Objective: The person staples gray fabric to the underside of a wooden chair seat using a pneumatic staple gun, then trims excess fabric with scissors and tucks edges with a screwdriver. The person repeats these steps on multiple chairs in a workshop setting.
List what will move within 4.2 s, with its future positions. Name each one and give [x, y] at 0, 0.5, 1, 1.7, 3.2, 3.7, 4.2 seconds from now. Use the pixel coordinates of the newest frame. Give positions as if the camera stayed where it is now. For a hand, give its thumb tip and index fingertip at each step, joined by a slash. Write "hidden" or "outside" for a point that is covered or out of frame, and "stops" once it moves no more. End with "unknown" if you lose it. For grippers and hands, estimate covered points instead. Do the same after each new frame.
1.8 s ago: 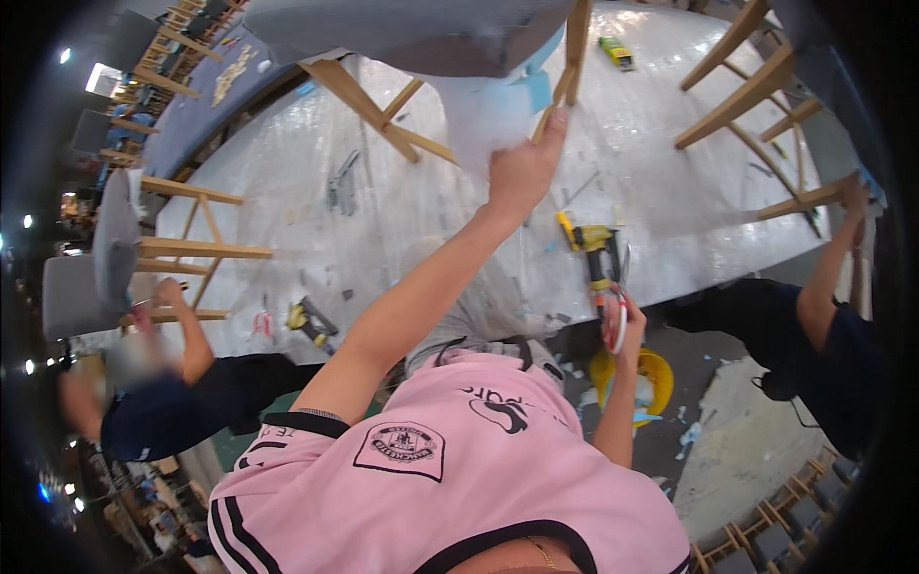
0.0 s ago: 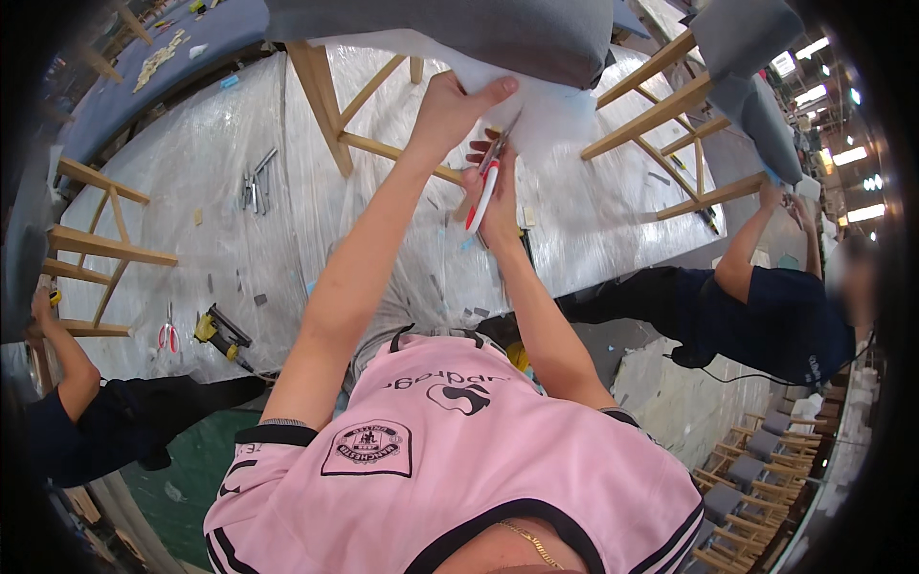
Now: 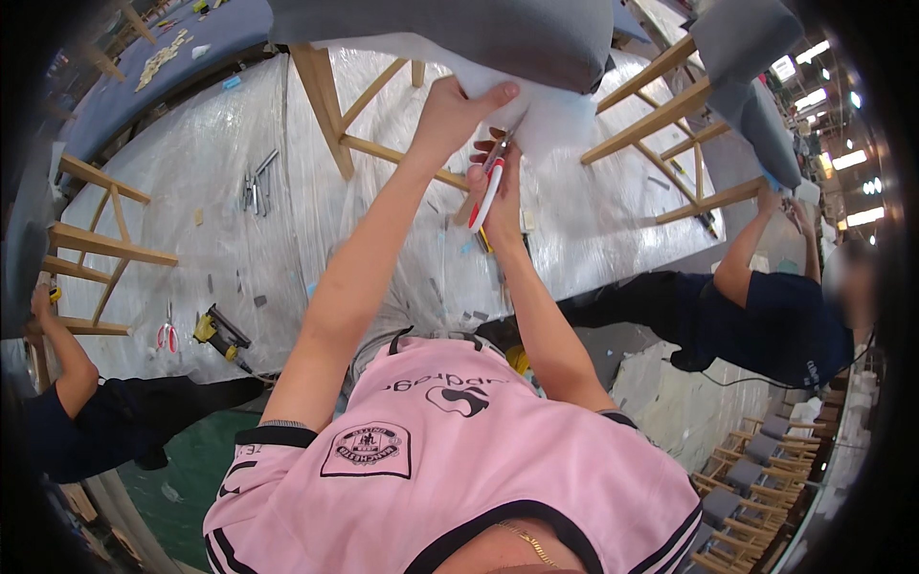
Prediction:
wooden chair with gray upholstery: [445, 50] [441, 40] [442, 43] [451, 42] [449, 53] [459, 49] [465, 43]
red and white handled scissors: [492, 172] [506, 164] [507, 164] [512, 216] [661, 145] [683, 156] [661, 146]
piece of white batting with blue foam: [549, 119] [560, 116] [563, 117] [559, 118] [563, 128] [571, 126] [566, 142]
left hand: [516, 93]/[502, 89] [528, 87]/[516, 82] [531, 84]/[520, 77] [534, 86]/[519, 70] [576, 102]/[565, 104] [551, 85]/[570, 87] [587, 93]/[564, 100]
right hand: [460, 175]/[493, 142] [487, 155]/[498, 137] [490, 145]/[497, 135] [495, 206]/[501, 194] [638, 162]/[633, 143] [666, 164]/[651, 157] [649, 156]/[637, 152]

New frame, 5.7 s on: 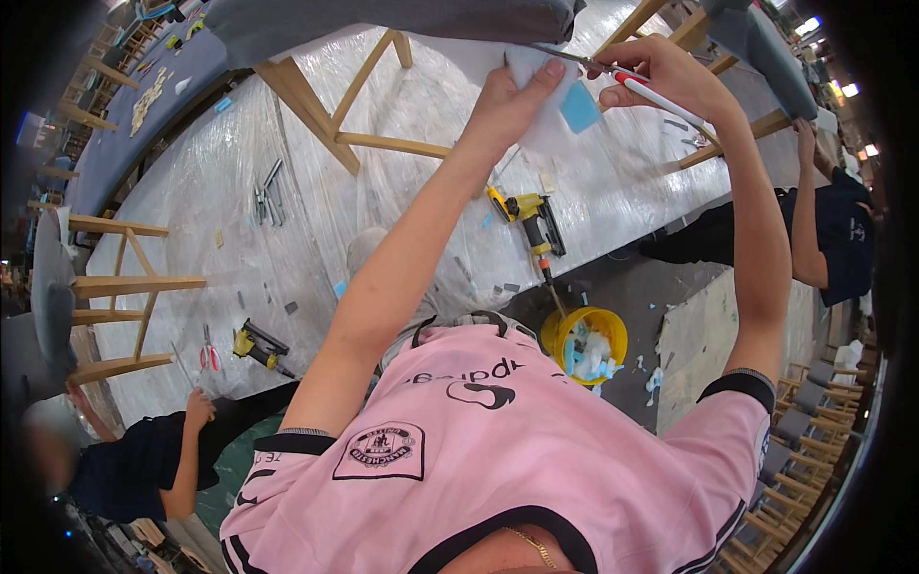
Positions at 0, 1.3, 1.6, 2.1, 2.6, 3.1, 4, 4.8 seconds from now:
wooden chair with gray upholstery: [395, 36] [422, 18] [434, 7] outside outside outside [391, 4] [392, 4]
red and white handled scissors: [620, 77] [650, 291] [684, 115] [657, 5] outside [630, 29] [541, 43] [547, 122]
left hand: [561, 67]/[556, 74] [522, 7]/outside outside outside outside outside [512, 4]/outside [451, 0]/outside
right hand: [596, 103]/[591, 68] [649, 276]/[645, 283] [663, 120]/[658, 101] [636, 11]/[633, 2] [624, 0]/outside [597, 28]/outside [518, 31]/[557, 10] [513, 114]/[548, 88]

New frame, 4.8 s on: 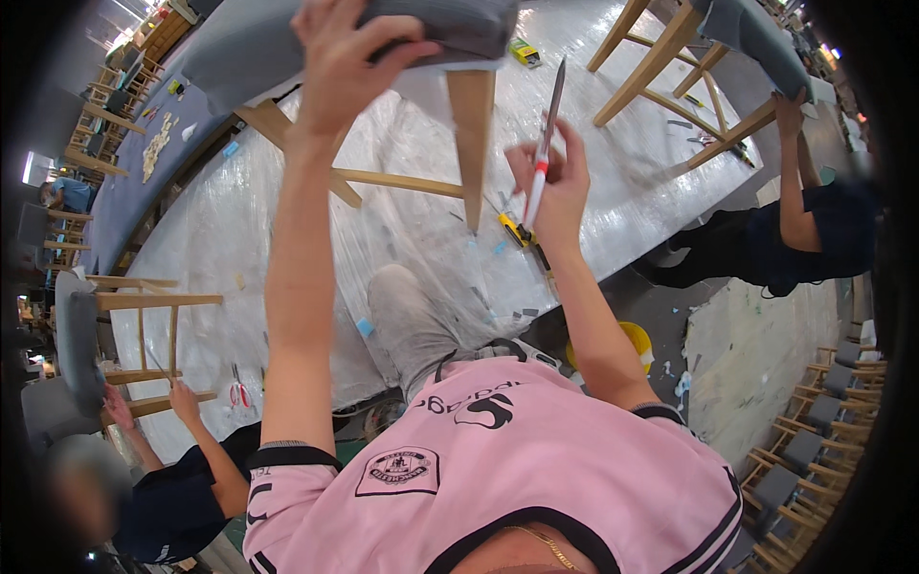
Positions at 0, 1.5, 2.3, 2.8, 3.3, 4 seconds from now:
wooden chair with gray upholstery: [366, 65] [360, 114] [370, 103] [375, 96] [376, 101] [339, 64]
red and white handled scissors: [543, 161] [365, 275] [296, 260] [292, 245] [291, 230] [405, 106]
left hand: [426, 51]/[407, 29] [317, 111]/[279, 41] [351, 172]/[286, 45] [357, 164]/[285, 42] [352, 153]/[283, 41] [339, 134]/[310, 98]
right hand: [507, 157]/[540, 123] [353, 272]/[344, 256] [284, 243]/[267, 236] [283, 220]/[271, 217] [284, 209]/[264, 217] [361, 110]/[383, 89]

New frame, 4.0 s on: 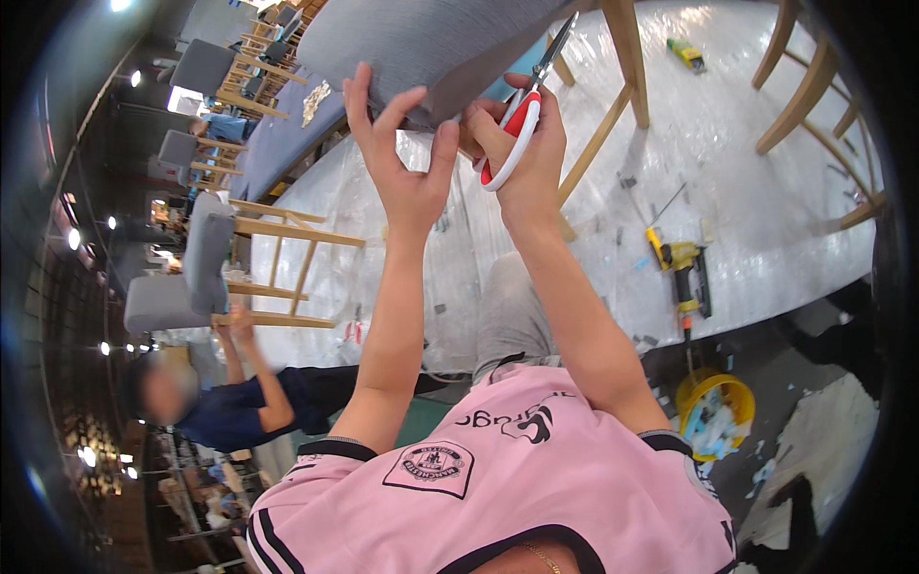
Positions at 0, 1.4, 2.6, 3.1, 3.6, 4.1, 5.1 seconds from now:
wooden chair with gray upholstery: [452, 57] [463, 76] [531, 82] [528, 86] [529, 93] [524, 91] [533, 98]
red and white handled scissors: [527, 103] [641, 304] [744, 157] [734, 161] [635, 272] [622, 256] [632, 225]
left hand: [456, 126]/[421, 92] [452, 158]/[409, 120] [665, 151]/[668, 144] [662, 160]/[656, 147] [622, 120]/[615, 81] [630, 140]/[622, 103] [637, 136]/[634, 125]
right hand: [476, 105]/[507, 82] [627, 300]/[635, 291] [712, 129]/[723, 113] [704, 138]/[717, 127] [613, 264]/[630, 231] [596, 246]/[618, 209] [606, 214]/[624, 190]

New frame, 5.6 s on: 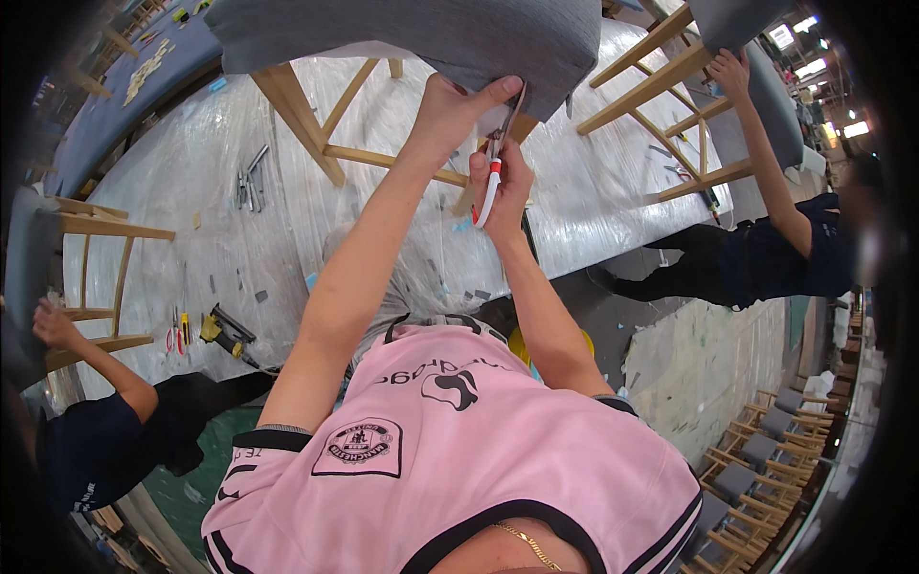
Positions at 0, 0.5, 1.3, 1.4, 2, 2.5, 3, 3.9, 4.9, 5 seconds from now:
wooden chair with gray upholstery: [424, 50] [420, 47] [413, 35] [414, 26] [416, 16] [360, 22] outside outside outside outside
red and white handled scissors: [494, 165] [495, 169] [443, 246] [453, 247] stops
left hand: [518, 88]/[504, 75] [519, 84]/[507, 77] [512, 91]/[504, 77] [477, 111]/[453, 70] [198, 38]/[233, 19] [171, 121]/[186, 101] unknown
right hand: [469, 153]/[484, 137] [469, 160]/[480, 145] [439, 249]/[445, 235] [474, 208]/[488, 193] [484, 137]/[503, 119] [476, 119]/[486, 115] [471, 68]/[485, 60] outside outside outside

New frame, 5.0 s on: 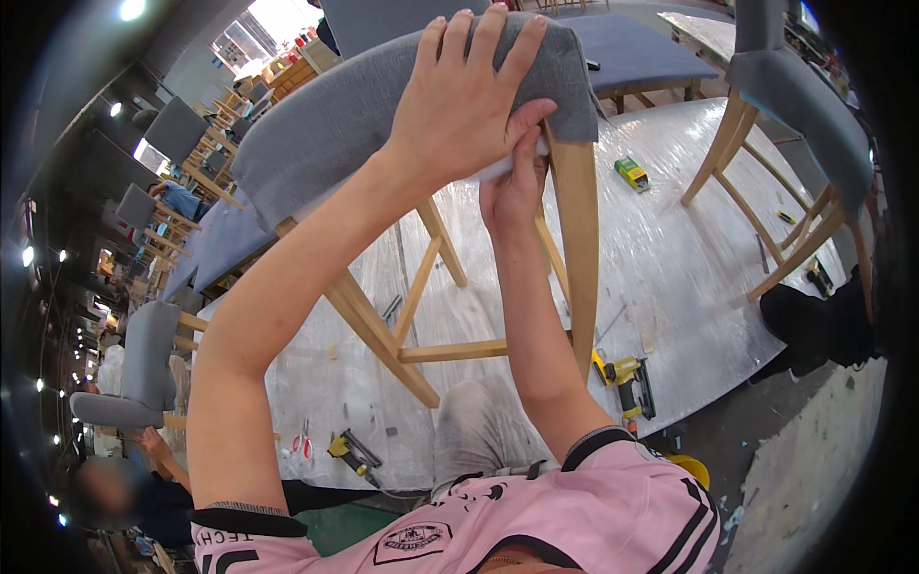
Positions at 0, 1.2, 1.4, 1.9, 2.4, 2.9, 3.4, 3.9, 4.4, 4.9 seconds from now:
wooden chair with gray upholstery: [424, 143] [439, 191] [432, 190] [417, 208] [421, 202] [422, 216] [419, 212] [426, 182] [432, 128] [431, 134]
yellow and black pneumatic staple gun: [630, 386] [630, 386] [627, 386] [682, 353] [578, 388] [517, 389] [511, 399] [663, 354] [647, 394] [623, 409]
left hand: [551, 105]/[545, 16] [543, 142]/[563, 25] [529, 144]/[564, 53] [529, 142]/[577, 51] [537, 116]/[576, 41] [531, 127]/[585, 59] [519, 137]/[606, 85] [425, 64]/[399, 30] [398, 10]/[374, 23] [415, 33]/[379, 36]
right hand: [538, 131]/[527, 99] [625, 402]/[609, 402] [634, 384]/[616, 382] [690, 343]/[685, 337] [566, 298]/[592, 278] [519, 289]/[540, 285] [522, 285]/[541, 286] [659, 340]/[678, 327] [653, 390]/[645, 388] [654, 183]/[626, 183]

